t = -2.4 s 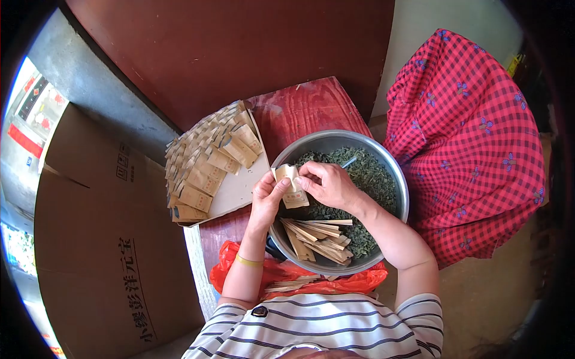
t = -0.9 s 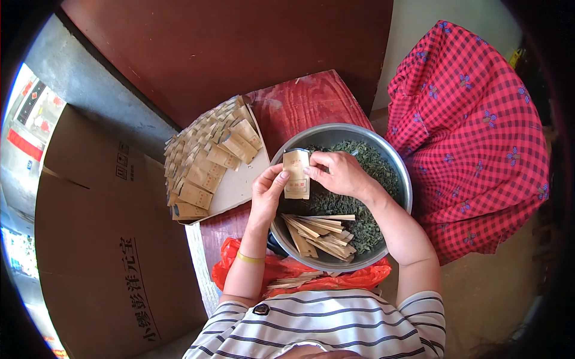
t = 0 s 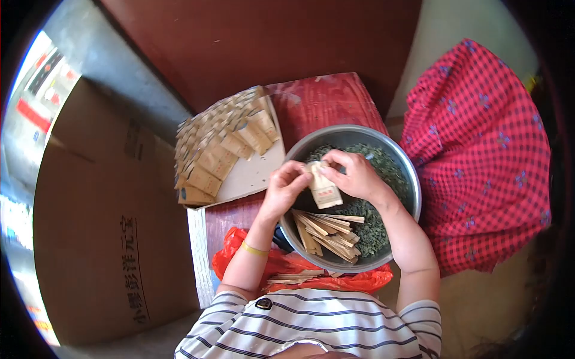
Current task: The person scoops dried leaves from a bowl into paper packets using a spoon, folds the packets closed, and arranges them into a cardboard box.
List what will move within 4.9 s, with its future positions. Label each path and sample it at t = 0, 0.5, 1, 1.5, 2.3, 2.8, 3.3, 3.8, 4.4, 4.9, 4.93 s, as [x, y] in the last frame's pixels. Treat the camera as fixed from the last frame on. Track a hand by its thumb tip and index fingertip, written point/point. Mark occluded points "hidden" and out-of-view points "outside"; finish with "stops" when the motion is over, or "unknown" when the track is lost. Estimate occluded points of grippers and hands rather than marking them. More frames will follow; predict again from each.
kraft paper packet: [323, 186] [208, 186] [197, 193] hidden hidden hidden hidden hidden hidden hidden hidden
translucent blue plastic spoon: [368, 157] [368, 157] [368, 157] [368, 157] [368, 157] [368, 157] [368, 157] [368, 157] [347, 165] [339, 159] [338, 160]
left hand: [309, 175]/[308, 172] [209, 157]/[211, 160] [196, 185]/[187, 180] [306, 215]/[309, 204] [317, 183]/[321, 184] [311, 183]/[317, 185] [331, 198]/[324, 166] [328, 203]/[326, 173] [324, 197]/[315, 169] stops
right hand: [322, 169]/[325, 166] [328, 162]/[323, 159] [324, 169]/[319, 165] [326, 179]/[321, 177] [341, 159]/[339, 158] [327, 180]/[325, 182] [333, 177]/[335, 186] [336, 188]/[337, 191] [364, 161]/[364, 157] [347, 154]/[345, 150] [344, 154]/[342, 150]

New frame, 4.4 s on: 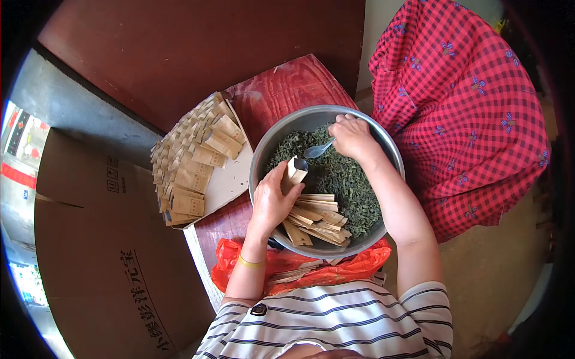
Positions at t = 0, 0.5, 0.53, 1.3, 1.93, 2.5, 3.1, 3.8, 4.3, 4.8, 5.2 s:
translucent blue plastic spoon: [319, 149] [307, 145] [307, 146] [309, 141] [311, 140] [312, 139] [307, 142] [306, 143] [306, 144] [308, 143] [310, 142]
right hand: [337, 140]/[335, 136] [315, 138]/[313, 134] [312, 139]/[310, 135] [310, 125]/[312, 132] [296, 141]/[304, 142] [312, 128]/[319, 128] [308, 115]/[312, 125] [306, 136]/[314, 139] [306, 119]/[313, 129] [292, 144]/[303, 145] [310, 121]/[318, 125]

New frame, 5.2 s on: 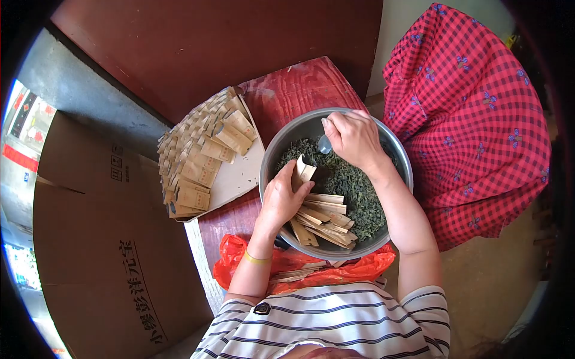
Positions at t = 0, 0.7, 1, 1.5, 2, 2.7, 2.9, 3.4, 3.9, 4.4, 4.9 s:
translucent blue plastic spoon: [325, 143] [330, 144] [312, 153] [320, 148] [329, 137] [316, 147] [312, 150] [314, 143] [315, 136] stops
left hand: [311, 183]/[293, 160] [311, 184]/[293, 161] [312, 184]/[294, 160] [312, 184]/[294, 160] [311, 184]/[294, 160] [311, 183]/[295, 159] [311, 184]/[295, 161] [303, 182]/[290, 157] [305, 186]/[299, 157] [316, 199]/[318, 185] [313, 190]/[315, 180]
right hand: [326, 122]/[334, 127] [334, 113]/[338, 125] [313, 137]/[322, 142] [318, 133]/[323, 133] [335, 112]/[336, 123] [305, 153]/[312, 154] [316, 135]/[323, 139] [306, 166]/[310, 160] [309, 174]/[310, 166] [319, 192]/[323, 184] [302, 183]/[306, 179]

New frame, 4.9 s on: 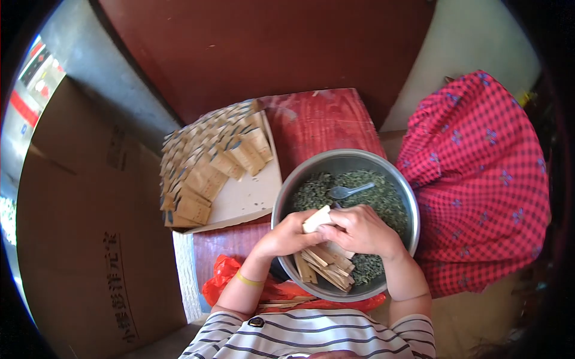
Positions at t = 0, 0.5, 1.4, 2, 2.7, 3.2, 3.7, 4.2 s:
left hand: [328, 235]/[330, 223] [327, 233]/[329, 230] [310, 213]/[317, 216] [307, 209]/[313, 207] [308, 209]/[313, 210] [308, 210]/[311, 211] [309, 213]/[308, 218] [307, 211]/[311, 212]
right hand: [322, 229]/[325, 224] [325, 223]/[334, 220] [329, 208]/[333, 194] [315, 216]/[322, 207] [315, 214]/[327, 208] [314, 219]/[325, 213] [312, 224]/[319, 216] [318, 211]/[329, 210]

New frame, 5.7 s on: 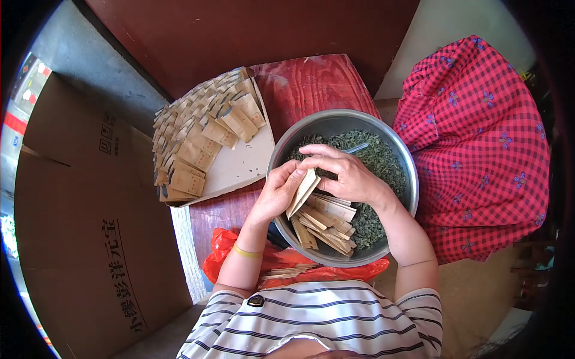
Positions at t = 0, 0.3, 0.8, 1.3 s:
kraft paper packet: [303, 190] [304, 179] [307, 175] [316, 179]
right hand: [314, 179]/[304, 165] [318, 168]/[320, 161] [317, 164]/[322, 157] [317, 167]/[325, 163]

